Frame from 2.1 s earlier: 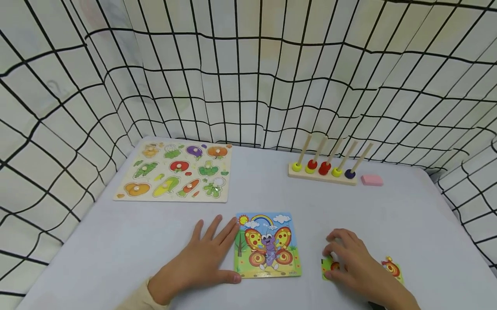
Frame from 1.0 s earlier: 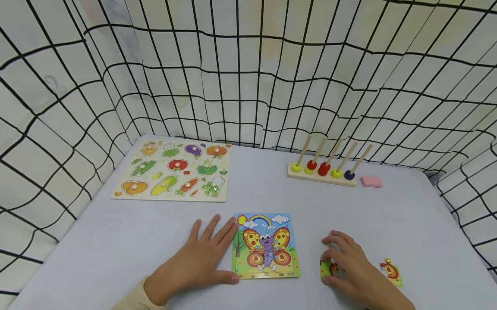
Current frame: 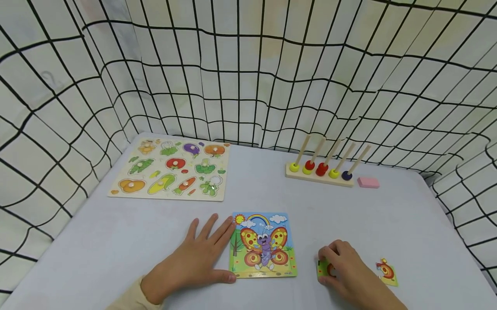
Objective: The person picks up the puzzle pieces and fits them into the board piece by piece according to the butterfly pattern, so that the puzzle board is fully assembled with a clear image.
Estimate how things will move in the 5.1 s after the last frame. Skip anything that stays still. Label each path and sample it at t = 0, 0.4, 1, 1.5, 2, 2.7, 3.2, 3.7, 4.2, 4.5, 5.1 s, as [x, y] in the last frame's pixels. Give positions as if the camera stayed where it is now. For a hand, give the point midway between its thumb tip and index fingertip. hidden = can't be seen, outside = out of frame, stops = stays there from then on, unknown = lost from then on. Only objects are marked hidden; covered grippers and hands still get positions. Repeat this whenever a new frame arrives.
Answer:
green puzzle piece with wing edge: [325, 269] [323, 268] [325, 263] [321, 262] [288, 263] [254, 255] [246, 259] stops
right hand: [306, 271] [306, 269] [313, 256] [311, 250] [281, 252] [248, 250] [240, 252] [239, 252] [238, 252] [238, 253] [238, 258]

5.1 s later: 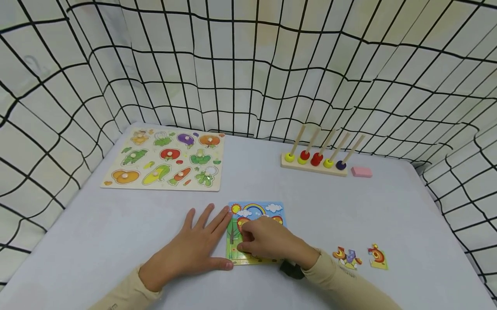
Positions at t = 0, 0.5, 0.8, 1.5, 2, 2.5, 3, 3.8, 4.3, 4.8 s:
right hand: [234, 246] [260, 240] [285, 237] [310, 236] [320, 240] [324, 244] [325, 254] [325, 258] stops

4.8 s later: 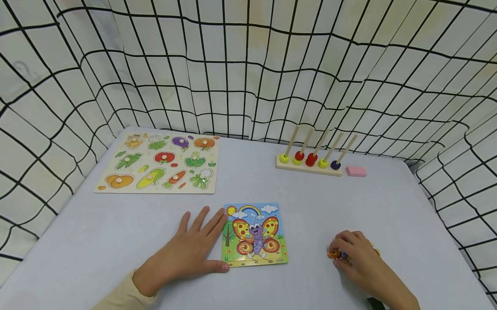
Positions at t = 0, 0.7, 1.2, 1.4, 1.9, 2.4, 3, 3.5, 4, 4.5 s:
puzzle piece with purple butterfly body: [340, 254] [341, 253] [339, 253] [339, 253] [340, 251] [330, 247] [299, 248] [277, 249] [260, 246] [253, 247]
right hand: [320, 258] [324, 252] [322, 255] [321, 254] [329, 247] [322, 242] [291, 242] [272, 242] [253, 241] [246, 242]

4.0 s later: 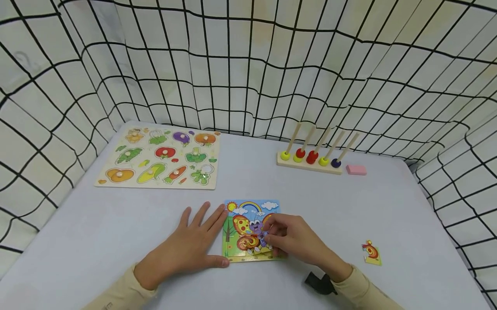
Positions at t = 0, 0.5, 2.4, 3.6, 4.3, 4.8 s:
right hand: [254, 237] [246, 238] [250, 240] [259, 257] [299, 242] [327, 237]

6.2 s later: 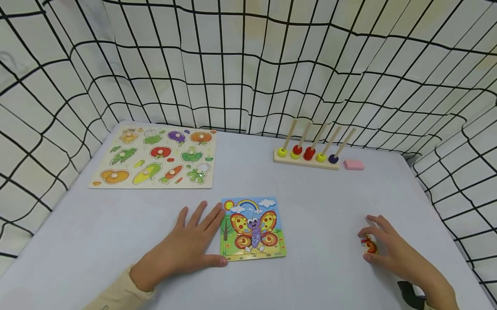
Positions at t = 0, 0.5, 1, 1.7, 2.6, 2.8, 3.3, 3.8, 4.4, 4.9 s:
yellow puzzle piece with red wing: [370, 246] [370, 246] [370, 245] [369, 245] [367, 240] [367, 240] [363, 238] [338, 233] [299, 233] [278, 237]
right hand: [348, 247] [349, 249] [349, 248] [348, 246] [349, 241] [351, 238] [353, 235] [329, 229] [291, 229] [275, 233]

